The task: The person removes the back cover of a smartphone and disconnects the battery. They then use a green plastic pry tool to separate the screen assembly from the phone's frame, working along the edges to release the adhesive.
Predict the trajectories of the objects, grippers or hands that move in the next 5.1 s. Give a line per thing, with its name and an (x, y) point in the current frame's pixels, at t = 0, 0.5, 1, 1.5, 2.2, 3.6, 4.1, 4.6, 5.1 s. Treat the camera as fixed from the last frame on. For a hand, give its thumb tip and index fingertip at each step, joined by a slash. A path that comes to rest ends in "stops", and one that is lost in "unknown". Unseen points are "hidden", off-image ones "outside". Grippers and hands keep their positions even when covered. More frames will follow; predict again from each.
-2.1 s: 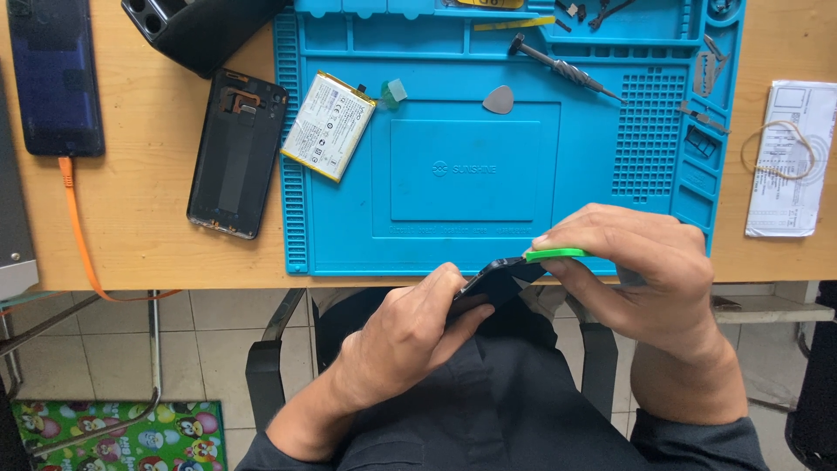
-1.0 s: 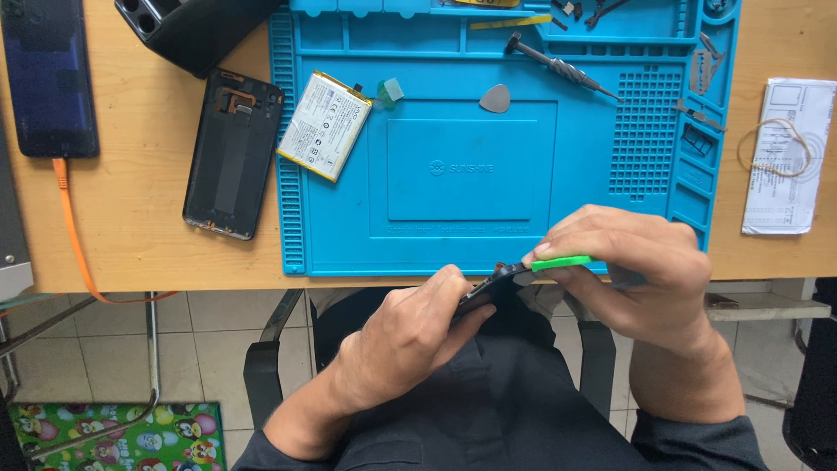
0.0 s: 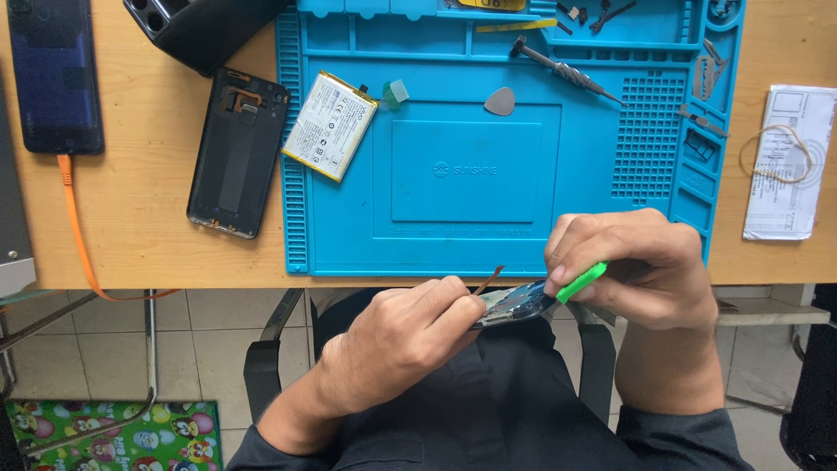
black phone screen and frame assembly: (504, 306) (507, 303) (493, 306) (496, 302) (487, 293) (487, 252) (402, 271) (260, 320) (225, 315)
green pry tool with metal blade: (579, 283) (629, 337) (567, 331) (569, 330) (564, 278) (564, 214) (402, 194) (169, 265) (145, 258)
left hand: (476, 303)/(468, 315) (494, 318)/(481, 309) (497, 317)/(480, 306) (495, 319)/(481, 306) (484, 313)/(467, 309) (491, 270)/(474, 257) (395, 272)/(407, 241) (233, 307)/(226, 276) (214, 310)/(211, 268)
right hand: (570, 294)/(555, 284) (583, 326)/(610, 307) (548, 315)/(565, 301) (538, 308)/(565, 302) (545, 275)/(547, 267) (544, 227)/(556, 195) (500, 136)/(502, 68) outside outside

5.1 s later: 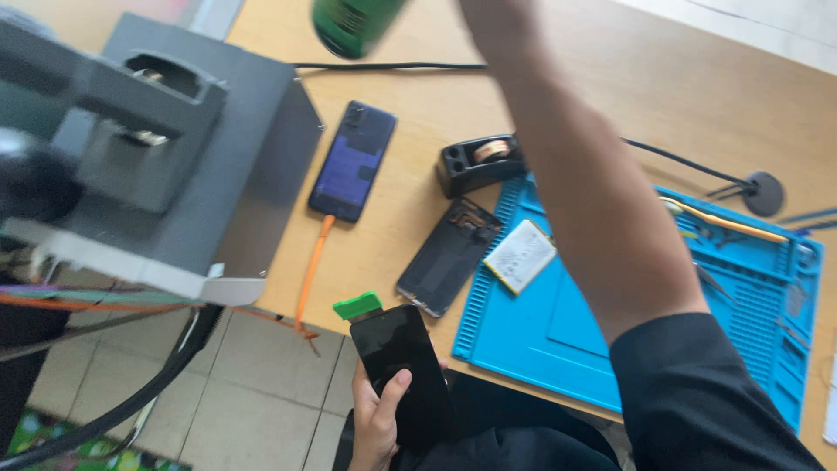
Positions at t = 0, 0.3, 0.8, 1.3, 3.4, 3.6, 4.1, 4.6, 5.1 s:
black phone screen and frame assembly: (403, 375) (529, 409) (611, 417) (615, 414) (631, 404) (641, 393) (616, 395) (613, 395) (620, 398)
green pry tool with metal blade: (358, 309) (538, 326) (635, 360) (636, 359) (658, 329) (688, 339) (685, 353) (687, 354) (693, 355)
green spray can with red straw: (356, 21) (767, 390) outside outside outside stops
left hand: (406, 369)/(393, 331) (533, 400)/(533, 362) (615, 421)/(601, 381) (620, 422)/(621, 388) (636, 388)/(638, 364) (648, 389)/(646, 372) (623, 392)/(607, 368) (619, 394)/(600, 361) (620, 397)/(607, 369)
right hand: (454, 63)/outside outside/(791, 323) outside/(666, 451) outside/(658, 427) unknown

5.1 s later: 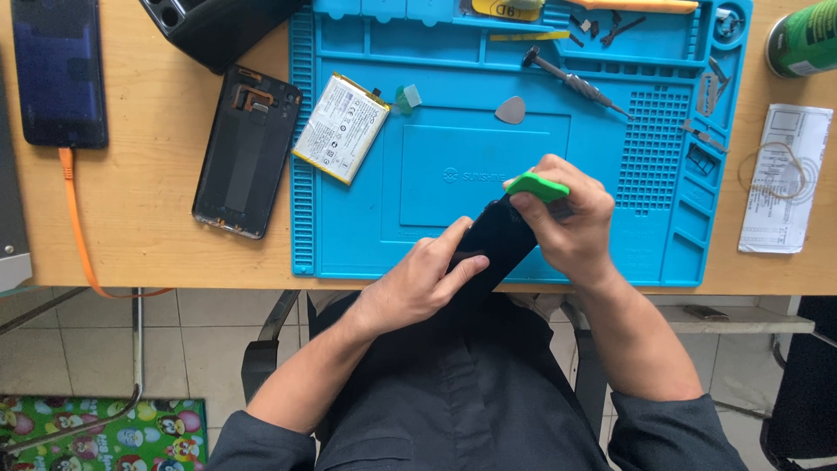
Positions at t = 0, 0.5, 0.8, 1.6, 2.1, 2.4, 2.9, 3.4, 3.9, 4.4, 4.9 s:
black phone screen and frame assembly: (488, 255) (498, 222) (505, 222) (439, 242) (432, 244) (428, 246) (424, 242) (421, 255) (431, 254) (411, 263) (400, 260)
green pry tool with metal blade: (536, 188) (583, 223) (588, 234) (528, 265) (514, 277) (508, 274) (500, 271) (488, 285) (556, 297) (592, 194) (495, 167)
left hand: (482, 255)/(477, 226) (470, 236)/(488, 216) (471, 225)/(488, 217) (460, 255)/(475, 272) (450, 260)/(464, 285) (449, 263)/(461, 289) (445, 263)/(450, 282) (480, 274)/(436, 287) (490, 283)/(424, 286) (484, 286)/(382, 302) (475, 285)/(365, 302)
right hand: (509, 186)/(507, 189) (558, 221)/(561, 215) (561, 228)/(562, 226) (501, 262)/(499, 258) (484, 272)/(484, 267) (480, 274)/(475, 266) (472, 271)/(469, 261) (461, 285)/(464, 267) (521, 287)/(518, 264) (577, 196)/(570, 182) (491, 172)/(497, 144)

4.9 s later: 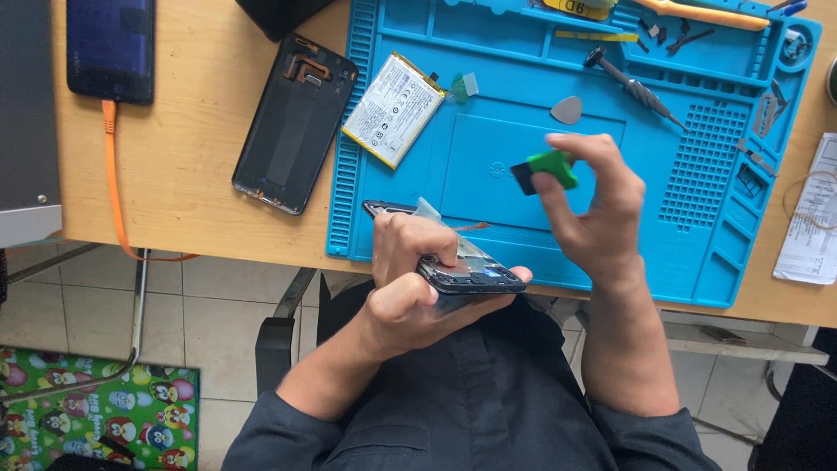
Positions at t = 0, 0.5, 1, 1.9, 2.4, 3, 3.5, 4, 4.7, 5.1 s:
green pry tool with metal blade: (545, 171) (531, 159) stops
yellow 9D tab: (577, 7) (577, 7) outside outside (554, 0) outside outside outside (553, 4) (553, 4)
orange toothbrush: (684, 10) (684, 10) (684, 10) (684, 10) (684, 10) (648, 36) (666, 38) stops
thin dark plastic sheet: hidden hidden hidden hidden hidden outside outside outside outside (633, 84)
left hand: (528, 289)/(425, 296) (523, 293)/(430, 305) (524, 292)/(435, 305) (521, 289)/(438, 296) (520, 295)/(432, 297) (520, 297)/(433, 298) (522, 294)/(438, 297) (523, 294)/(439, 292) (523, 293)/(440, 290) (527, 285)/(448, 288)
right hand: (541, 176)/(552, 148) (597, 27)/outside (538, 0)/outside (523, 2)/outside (542, 19)/outside outside outside outside outside (601, 86)/(602, 84)

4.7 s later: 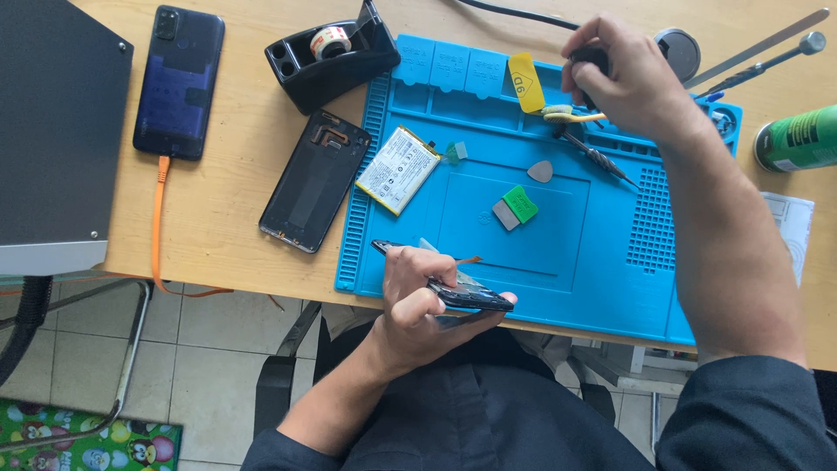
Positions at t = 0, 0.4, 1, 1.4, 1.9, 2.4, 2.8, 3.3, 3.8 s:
black phone screen and frame assembly: (458, 283) (460, 284) (476, 278) (471, 274) (471, 274) (466, 273) stops
thin dark plastic sheet: (588, 65) (593, 149) (595, 336) (500, 314) (493, 309) (479, 307) (473, 313) (479, 319) (473, 310)
left hand: (510, 314)/(440, 304) (513, 306)/(446, 302) (519, 288)/(466, 295) (507, 285)/(459, 295) (506, 280)/(458, 295) (497, 276)/(447, 298) (496, 276)/(451, 303) (484, 275)/(443, 300) (472, 271)/(442, 296)
right hand: (581, 67)/(565, 53) (568, 150)/(569, 148) (560, 317)/(558, 318) (503, 328)/(508, 332) (492, 317)/(494, 322) (481, 311)/(469, 320) (482, 313)/(464, 325) (477, 313)/(486, 327) (468, 308)/(475, 312)

